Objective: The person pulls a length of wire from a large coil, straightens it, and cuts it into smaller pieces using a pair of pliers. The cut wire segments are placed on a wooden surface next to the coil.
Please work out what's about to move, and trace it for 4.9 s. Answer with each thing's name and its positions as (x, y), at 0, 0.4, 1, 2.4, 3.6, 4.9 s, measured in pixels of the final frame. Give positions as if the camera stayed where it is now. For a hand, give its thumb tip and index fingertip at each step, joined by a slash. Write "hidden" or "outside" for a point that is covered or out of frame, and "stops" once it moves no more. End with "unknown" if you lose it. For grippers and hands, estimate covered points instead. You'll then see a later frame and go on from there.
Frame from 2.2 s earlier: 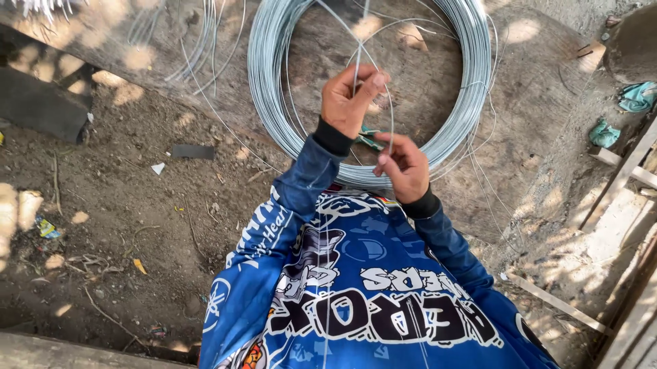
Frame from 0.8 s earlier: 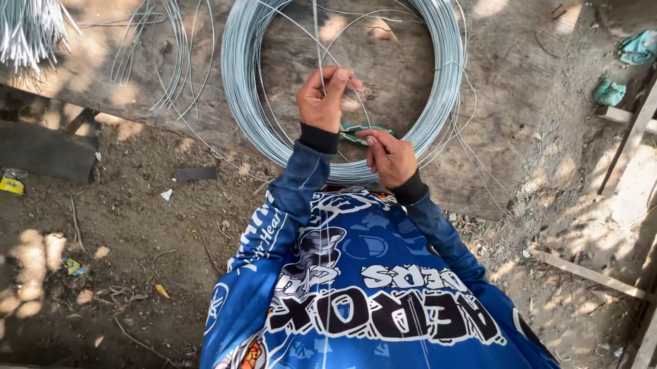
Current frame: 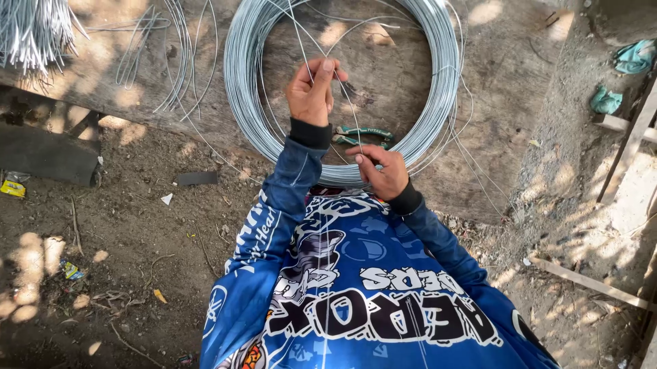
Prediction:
short silver wire piece: (307, 64) (339, 79) (345, 65) (347, 82) (374, 95) (389, 110)
curved silver wire strand: (346, 92) (360, 84) (366, 86) (373, 85) (394, 44) (392, 64)
left hand: (328, 64)/(336, 65) (361, 94)/(367, 90) (365, 83)/(369, 85) (375, 91)/(379, 87) (378, 114)/(394, 101) (394, 88)/(408, 80)
right hand: (357, 155)/(348, 153) (394, 202)/(393, 215) (391, 192)/(387, 199) (378, 157)/(363, 156) (390, 132)/(386, 123) (385, 179)/(378, 182)

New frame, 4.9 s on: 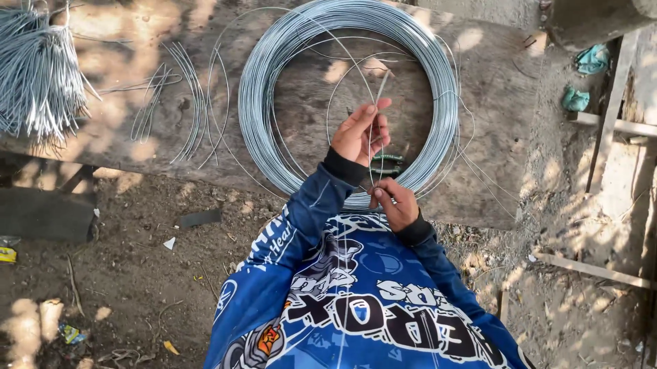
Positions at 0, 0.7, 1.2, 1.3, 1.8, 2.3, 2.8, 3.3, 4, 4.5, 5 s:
short silver wire piece: (372, 128) (365, 128) (377, 124) (378, 125) (384, 130) (315, 205) (396, 150) (388, 129) (378, 127) stops
curved silver wire strand: (370, 90) (395, 110) (375, 89) (377, 92) (379, 95) (371, 93) (396, 115) (395, 128) (389, 128) (386, 130) (379, 128)
left hand: (373, 109)/(385, 101) (365, 105)/(368, 92) (382, 100)/(390, 90) (385, 100)/(388, 90) (384, 106)/(387, 91) (369, 87)/(377, 80) (394, 120)/(404, 105) (389, 114)/(398, 104) (372, 91)/(384, 81) (375, 98)/(390, 92) (375, 104)/(388, 102)
right hand: (376, 189)/(370, 193) (380, 188)/(371, 182) (378, 194)/(372, 184) (384, 191)/(375, 183) (383, 200)/(373, 194) (379, 235)/(365, 231) (409, 195)/(396, 188) (395, 200)/(386, 193) (388, 205)/(377, 208) (393, 186)/(387, 206) (386, 186)/(385, 209)

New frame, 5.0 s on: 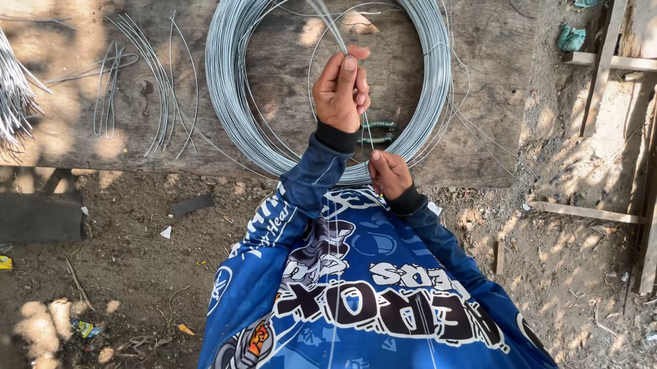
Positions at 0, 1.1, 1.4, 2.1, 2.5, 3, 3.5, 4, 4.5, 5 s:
short silver wire piece: (355, 82) (355, 80) (360, 65) (360, 70) (349, 73) (377, 80) (361, 83) (354, 84) (341, 90) (338, 92)
curved silver wire strand: (359, 87) (361, 85) (363, 72) (364, 75) (354, 77) (381, 88) (365, 91) (358, 92) (346, 94) (342, 97)
left hand: (350, 60)/(365, 55) (350, 54)/(364, 49) (363, 71)/(372, 69) (364, 79)/(375, 79) (338, 46)/(349, 46) (380, 64)/(385, 68) (354, 53)/(366, 52) (347, 52)/(358, 52) (325, 54)/(339, 41) (324, 57)/(336, 51)
right hand: (373, 152)/(375, 176) (381, 137)/(375, 157) (382, 127)/(378, 157) (378, 131)/(375, 159) (388, 163)/(385, 160) (390, 157)/(382, 151) (377, 170)/(366, 170) (379, 166)/(373, 177) (375, 156)/(372, 173) (371, 153)/(374, 174)

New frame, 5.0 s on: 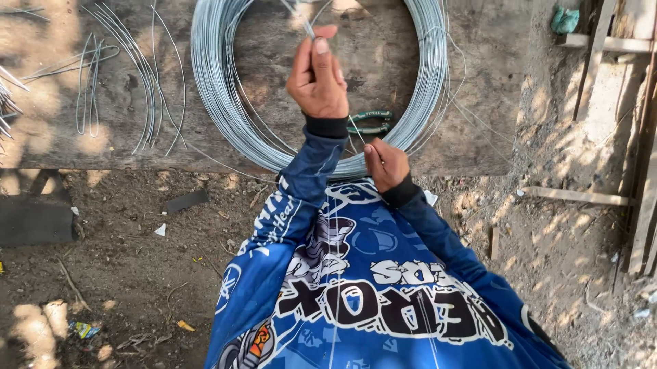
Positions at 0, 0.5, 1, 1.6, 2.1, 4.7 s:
left hand: (319, 45)/(332, 39) (300, 34)/(318, 22) (304, 39)/(321, 24) (275, 38)/(283, 18) (277, 28)/(291, 12) (308, 26)/(291, 33)
right hand: (369, 145)/(372, 166) (358, 160)/(344, 157) (361, 159)/(356, 168) (366, 169)/(361, 176) (356, 176)/(365, 180) (356, 173)/(353, 170)

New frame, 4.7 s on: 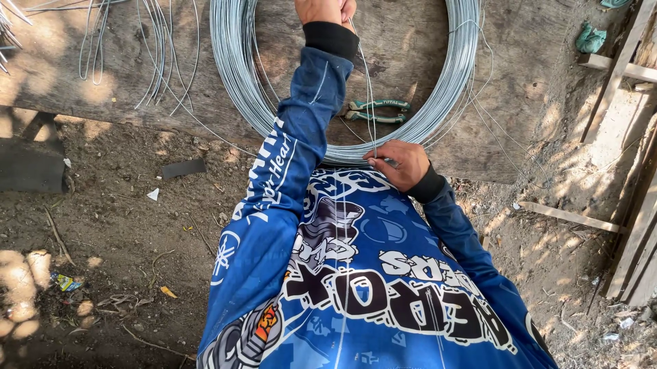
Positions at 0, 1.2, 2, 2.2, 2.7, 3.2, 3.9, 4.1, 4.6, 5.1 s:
green-handled pliers: (376, 111) (362, 110) (390, 125) (370, 143) (363, 145) (361, 146) (364, 140) (364, 136) stops
short silver wire piece: (364, 72) (277, 29) (352, 64) (340, 53) (322, 54) (337, 48) (338, 41) (340, 39) (349, 38) (352, 32)
curved silver wire strand: (369, 80) (281, 33) (350, 46) (337, 42) (318, 43) (332, 37) (336, 33) (337, 31) (346, 27) (348, 24)
left hand: outside/(323, 2) (287, 51)/(305, 60) (340, 133)/(347, 144) (326, 141)/(333, 152) (317, 150)/(325, 162) (328, 151)/(336, 161) (329, 148)/(338, 156) (329, 146)/(338, 152) (340, 143)/(346, 151) (342, 144)/(348, 153)
right hand: (370, 160)/(366, 157) (373, 124)/(378, 102) (388, 156)/(386, 155) (376, 171)/(366, 164) (370, 170)/(361, 164) (366, 166)/(361, 164) (365, 159)/(365, 156) (365, 155)/(370, 150) (362, 158)/(358, 140) (366, 152)/(361, 140)

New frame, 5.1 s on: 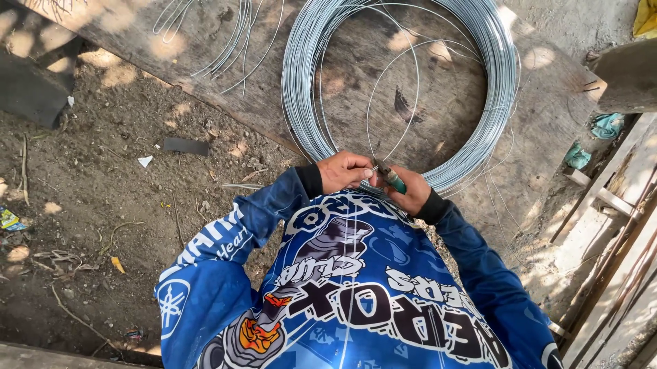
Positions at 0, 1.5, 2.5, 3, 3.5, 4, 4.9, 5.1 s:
green-handled pliers: (389, 176) (408, 153) stops
short silver wire piece: (418, 87) (387, 99) (414, 137) (428, 129) (385, 116) (282, 30) (349, 74) (357, 73)
curved silver wire strand: (418, 80) (393, 105) (415, 103) (426, 134) (380, 113) (275, 37) (302, 34) (302, 34)
left hand: (372, 174)/(374, 183) (386, 117)/(399, 120) (404, 109)/(413, 108) (367, 161)/(371, 166) (348, 155)/(349, 158) (284, 83)/(282, 85) (350, 84)/(361, 78) (360, 86)/(373, 79)
right hand: (383, 190)/(382, 177) (383, 175)/(387, 159) (374, 175)/(370, 174) (393, 161)/(388, 159) (405, 134)/(394, 130) (381, 161)/(375, 158) (376, 161)/(367, 154) (373, 167)/(365, 159)

